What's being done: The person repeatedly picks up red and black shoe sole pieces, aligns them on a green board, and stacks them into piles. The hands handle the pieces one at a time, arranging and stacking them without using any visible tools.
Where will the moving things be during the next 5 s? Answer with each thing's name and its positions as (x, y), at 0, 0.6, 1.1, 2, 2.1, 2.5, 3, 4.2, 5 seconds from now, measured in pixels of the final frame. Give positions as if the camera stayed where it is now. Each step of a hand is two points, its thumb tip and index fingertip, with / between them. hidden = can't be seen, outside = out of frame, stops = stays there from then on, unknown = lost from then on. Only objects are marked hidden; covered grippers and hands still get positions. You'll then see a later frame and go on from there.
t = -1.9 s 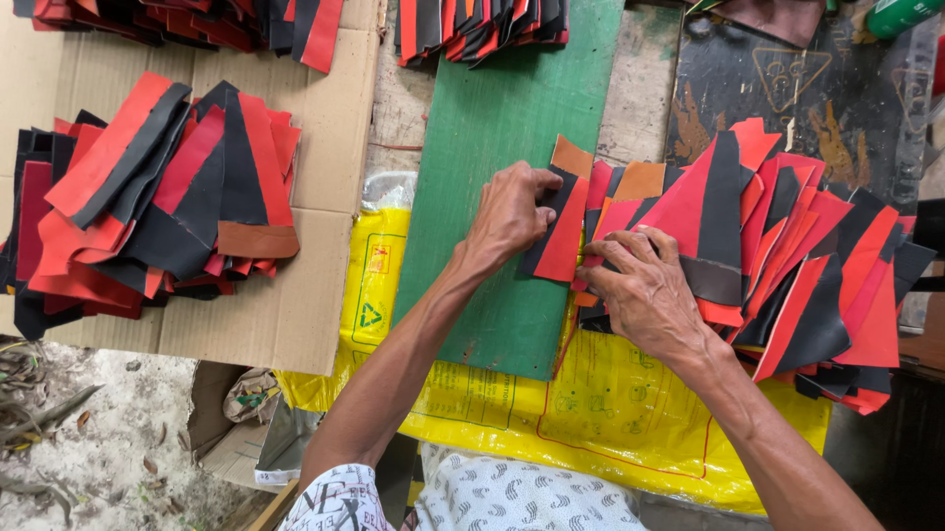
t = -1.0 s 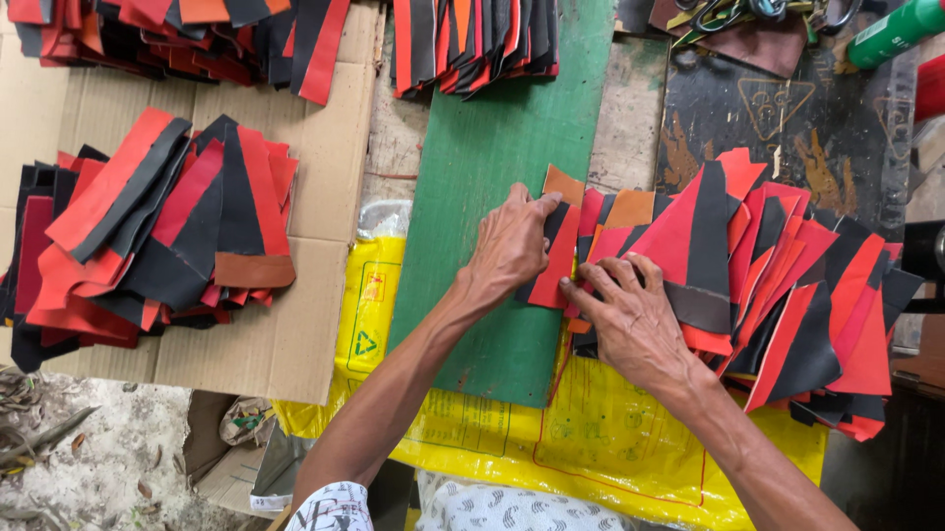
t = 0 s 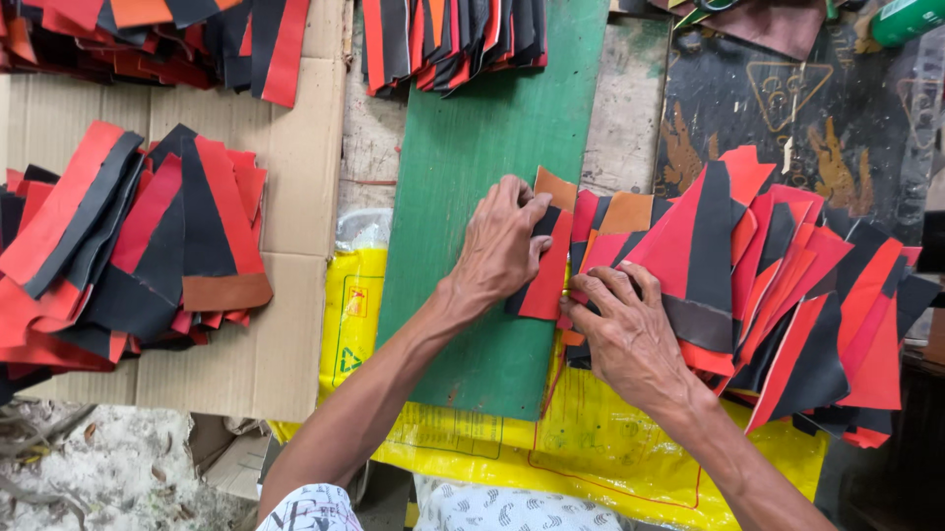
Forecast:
red and black piece with tan end: (545, 246) (540, 249) (539, 199) (611, 261) stops
red piece with black rectangle: (385, 38) (385, 38) (385, 38) (385, 38) (385, 38) outside outside (495, 247) (529, 261)
black, orange and crimson piece: hidden hidden hidden hidden hidden hidden hidden (402, 237) (457, 254)
bunch of red and black pieces: hidden hidden hidden (367, 3) (367, 3) outside outside (392, 257) (446, 272)
left hand: (543, 243)/(545, 199) (542, 243)/(539, 208) (533, 186)/(545, 143) (534, 213)/(518, 175) (406, 108)/(393, 84) (385, 15)/(365, 17) (374, 6)/outside (412, 249)/(414, 220) (459, 269)/(464, 232)
right hand: (590, 327)/(565, 306) (594, 336)/(564, 317) (595, 348)/(564, 320) (581, 132)/(579, 92) (561, 97)/(571, 53) (454, 2)/outside (446, 40)/outside (493, 253)/(501, 232) (568, 292)/(552, 255)

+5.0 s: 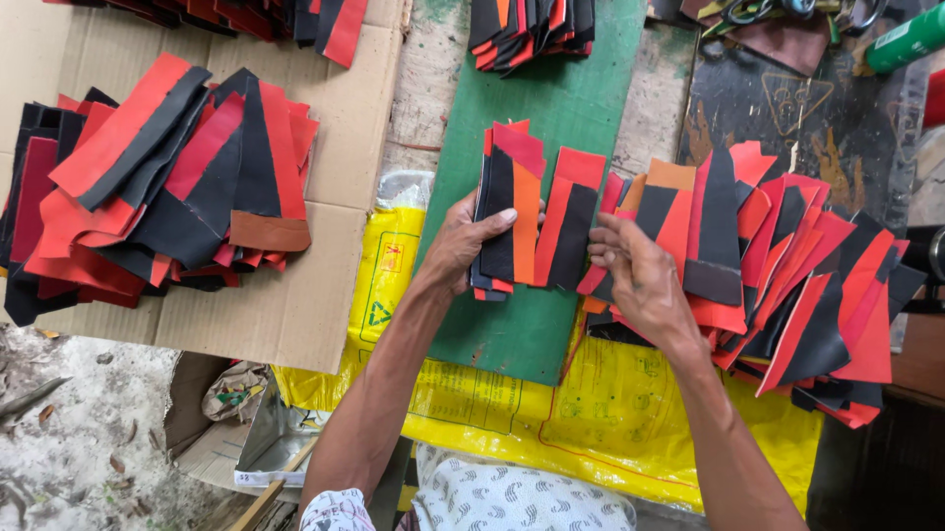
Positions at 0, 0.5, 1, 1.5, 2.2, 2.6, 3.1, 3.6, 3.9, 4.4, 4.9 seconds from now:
red piece with black rectangle: (569, 220) (569, 220) (569, 220) (569, 220) (569, 220) (569, 220) (569, 220) (614, 203) (644, 245) stops
black, orange and crimson piece: (511, 204) (518, 205) (506, 214) (511, 216) (512, 206) (533, 219) (533, 216) (530, 204) (562, 201) (602, 226) (586, 277)
bunch of red and black pieces: (502, 215) (508, 216) (497, 225) (503, 227) (502, 218) (522, 229) (522, 225) (526, 212) (559, 210) (594, 232) (578, 284)
left hand: (513, 215)/(518, 186) (520, 213)/(527, 187) (506, 223)/(519, 200) (513, 227)/(523, 204) (515, 222)/(526, 195) (536, 225)/(547, 204) (536, 225)/(547, 205) (533, 212)/(546, 194) (567, 209)/(578, 184) (606, 231)/(619, 195) (589, 279)/(602, 254)
right hand: (614, 249)/(601, 215) (616, 243)/(609, 209) (616, 235)/(612, 200) (622, 245)/(615, 206) (623, 240)/(621, 203) (619, 235)/(612, 203) (628, 250)/(629, 204) (632, 215)/(655, 171) (731, 218)/(733, 194) (708, 179)/(722, 163) (630, 222)/(641, 172)

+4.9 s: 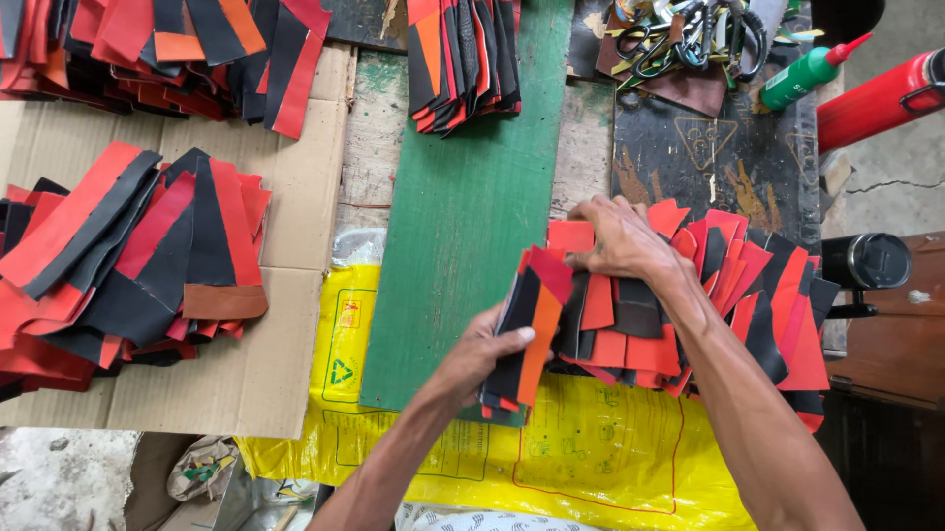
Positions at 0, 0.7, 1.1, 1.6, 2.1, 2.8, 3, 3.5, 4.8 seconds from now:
black, orange and crimson piece: (529, 327) (463, 275) (506, 274) (485, 282) (505, 293) (456, 283) (438, 278) (404, 271) (399, 266)
red piece with navy side strip: hidden hidden hidden hidden hidden (327, 291) (305, 318) (278, 338) hidden
bunch of red and black pieces: (520, 338) (458, 285) (500, 284) (480, 290) (491, 292) (321, 296) (299, 322) (272, 342) (351, 264)
left hand: (531, 331)/(542, 303) (440, 259)/(478, 254) (507, 283)/(520, 259) (462, 261)/(505, 259) (488, 285)/(503, 265) (327, 289)/(330, 259) (302, 320)/(305, 286) (292, 338)/(287, 312) (371, 285)/(354, 252)
right hand: (567, 267)/(572, 219) (544, 327)/(538, 302) (587, 325)/(581, 298) (595, 327)/(592, 302) (562, 320)/(571, 291) (483, 327)/(495, 279) (443, 355)/(448, 296) (435, 345)/(433, 285) (430, 322)/(422, 275)

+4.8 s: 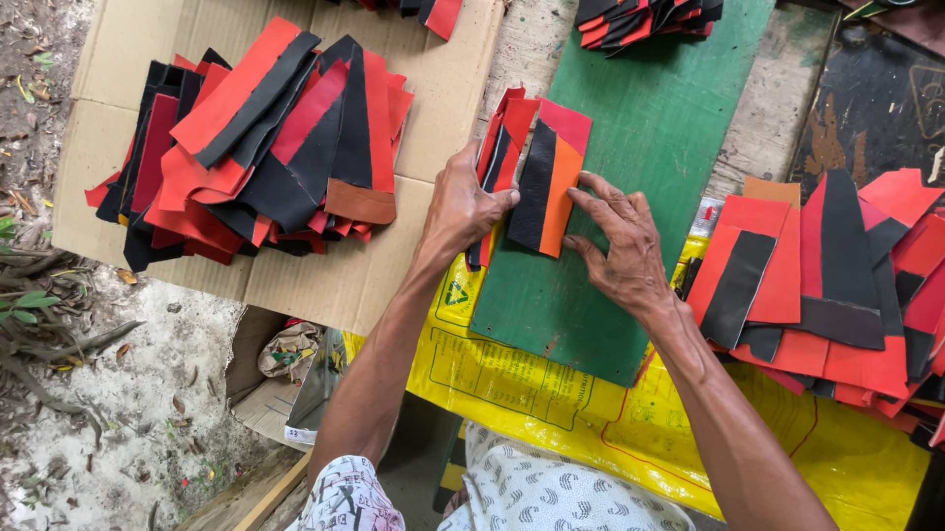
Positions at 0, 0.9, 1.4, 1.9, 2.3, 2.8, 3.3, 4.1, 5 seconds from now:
black, orange and crimson piece: (549, 178) (548, 178) (554, 178) (548, 177) (547, 175) (548, 173) (554, 170) (308, 170) (247, 214)
bunch of red and black pieces: (499, 170) (507, 145) (514, 139) (513, 134) (510, 135) (482, 139) (525, 134) (237, 123) (187, 155)
left hand: (517, 194)/(504, 157) (522, 183)/(505, 135) (538, 174)/(530, 145) (517, 170)/(501, 137) (514, 183)/(503, 142) (504, 171)/(488, 136) (530, 183)/(511, 128) (249, 170)/(216, 136) (217, 187)/(150, 154)
right hand: (569, 245)/(573, 192) (569, 240)/(573, 183) (603, 220)/(570, 185) (574, 237)/(574, 185) (566, 235)/(572, 183) (568, 235)/(572, 184) (568, 234)/(580, 177) (551, 201)/(567, 147) (362, 212)/(320, 87)

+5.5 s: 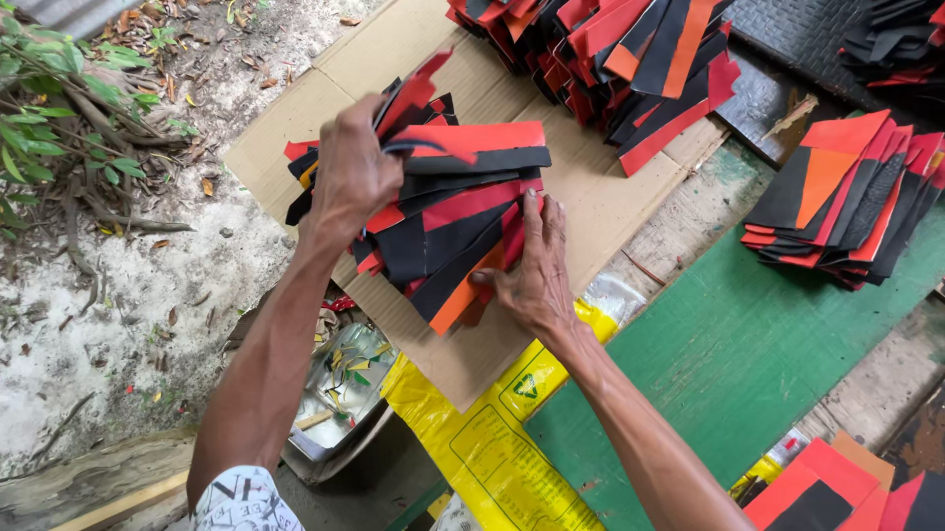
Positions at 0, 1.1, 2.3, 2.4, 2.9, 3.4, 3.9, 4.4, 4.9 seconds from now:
red piece with navy side strip: hidden hidden (550, 336) (583, 344) (677, 399) (677, 399) (688, 400) (891, 463) (729, 423)
bunch of red and black pieces: (413, 115) (350, 139) (530, 333) (563, 334) (606, 366) (620, 384) (633, 399) (642, 399) (643, 401)
long red piece with dark grey strip: (475, 150) (459, 165) (490, 266) stops
left hand: (398, 151)/(399, 121) (371, 167)/(340, 141) (535, 319)/(559, 309) (576, 326)/(591, 310) (614, 332)/(637, 341) (626, 351)/(645, 359) (639, 353)/(661, 366) (647, 356)/(670, 364) (634, 360)/(659, 351)
right hand: (474, 279)/(535, 193) (498, 170)/(529, 118) (608, 327)/(614, 297) (636, 352)/(631, 338) (693, 447)/(719, 422) (685, 431)/(712, 411) (685, 424)/(706, 411) (900, 497)/(915, 481) (722, 464)/(740, 446)

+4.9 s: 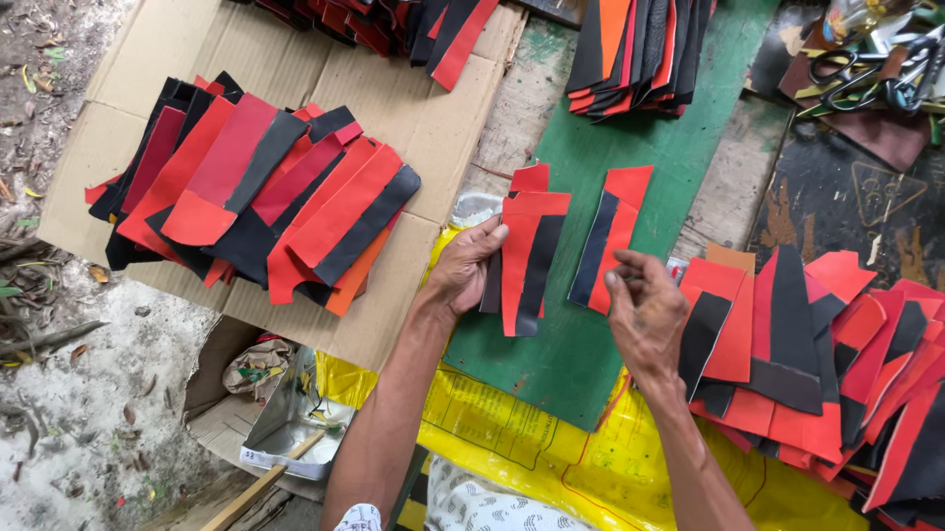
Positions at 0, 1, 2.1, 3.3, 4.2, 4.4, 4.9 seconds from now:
red piece with navy side strip: (610, 239) (610, 239) (583, 291) hidden hidden hidden hidden
bunch of red and black pieces: (530, 260) (660, 230) (640, 247) (584, 239) (595, 279) (594, 275) (585, 274)
dark brown and red tapered piece: hidden (536, 242) (518, 235) (526, 217) stops
left hand: (503, 228)/(525, 210) (514, 259)/(518, 228) (483, 228)/(489, 202) (513, 216)/(515, 168) stops
right hand: (612, 274)/(622, 253) (685, 218)/(690, 214) (622, 249)/(643, 218) (569, 247)/(592, 211) (579, 278)/(586, 241) (577, 275)/(589, 238) (573, 275)/(580, 243)

